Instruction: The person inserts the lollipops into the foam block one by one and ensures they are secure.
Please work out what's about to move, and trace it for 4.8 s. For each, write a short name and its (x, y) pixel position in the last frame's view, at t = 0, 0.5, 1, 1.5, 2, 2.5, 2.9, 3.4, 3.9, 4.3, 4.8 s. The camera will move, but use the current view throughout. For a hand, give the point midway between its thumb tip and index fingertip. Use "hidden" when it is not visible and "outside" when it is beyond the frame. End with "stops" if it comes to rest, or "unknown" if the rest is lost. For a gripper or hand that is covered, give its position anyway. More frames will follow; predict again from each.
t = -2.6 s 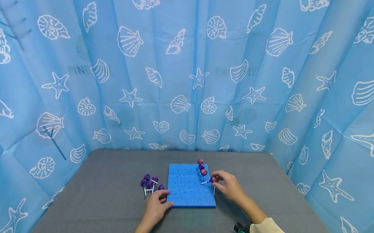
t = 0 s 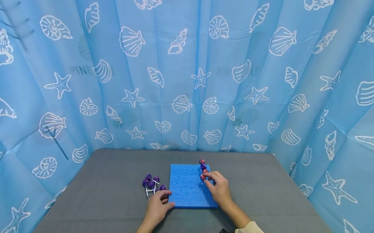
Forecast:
purple and red wrapped lollipop: (216, 182) (216, 182) (216, 182) (216, 182) (216, 182) (216, 182) (217, 182) (218, 181) (219, 180) (219, 177) (219, 175)
right hand: (207, 178) (211, 179) (216, 182) (222, 182) (221, 179) (220, 179) (220, 181) (220, 181) (221, 179) (221, 178) (222, 175)

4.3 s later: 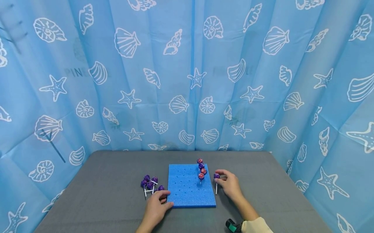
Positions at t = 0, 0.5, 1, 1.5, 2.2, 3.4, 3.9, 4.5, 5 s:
purple and red wrapped lollipop: (217, 176) (216, 173) (212, 173) (207, 177) (205, 179) (201, 180) stops
right hand: (219, 176) (220, 173) (215, 173) (209, 178) (208, 180) (204, 182) (203, 183) (206, 181) (211, 180)

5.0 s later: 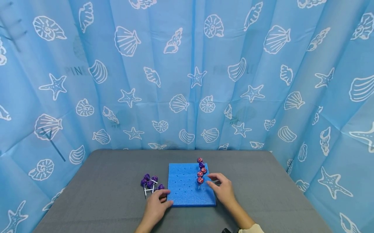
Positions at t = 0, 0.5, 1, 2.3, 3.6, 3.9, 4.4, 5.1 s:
purple and red wrapped lollipop: (161, 187) (161, 187) (161, 187) (161, 187) (164, 179) (168, 175) (174, 173) (181, 175)
left hand: (175, 198) (175, 198) (174, 194) (168, 187) (171, 180) (175, 176) (180, 173) (186, 174)
right hand: (211, 179) (213, 183) (212, 186) stops

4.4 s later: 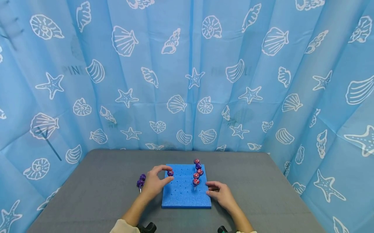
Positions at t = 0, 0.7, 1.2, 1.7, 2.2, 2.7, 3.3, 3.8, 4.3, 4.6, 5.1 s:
purple and red wrapped lollipop: (170, 173) (177, 175) (183, 178) (185, 179) (183, 179) (186, 182) stops
left hand: (176, 174) (183, 175) (188, 178) (190, 179) (189, 179) (192, 182) (190, 182) (187, 182) (177, 178) (172, 173) (164, 171)

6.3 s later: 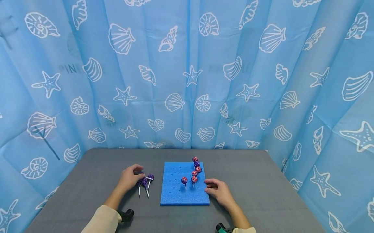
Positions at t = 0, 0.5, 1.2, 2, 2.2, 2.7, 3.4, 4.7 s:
purple and red wrapped lollipop: (140, 173) (141, 173) (142, 174) (146, 170) (149, 169) (156, 169) (164, 170) (174, 176)
left hand: (147, 172) (146, 173) (146, 173) (150, 168) (153, 167) (160, 167) (168, 169) (180, 175)

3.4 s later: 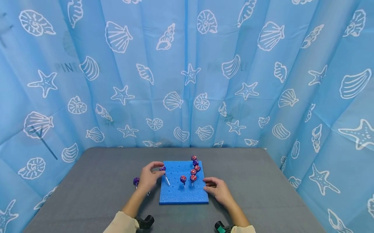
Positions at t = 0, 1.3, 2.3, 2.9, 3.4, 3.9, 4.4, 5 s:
purple and red wrapped lollipop: (162, 169) (173, 175) (177, 180) stops
left hand: (167, 168) (179, 174) (184, 179) (185, 178) (184, 178) (177, 177) (168, 173) (160, 173)

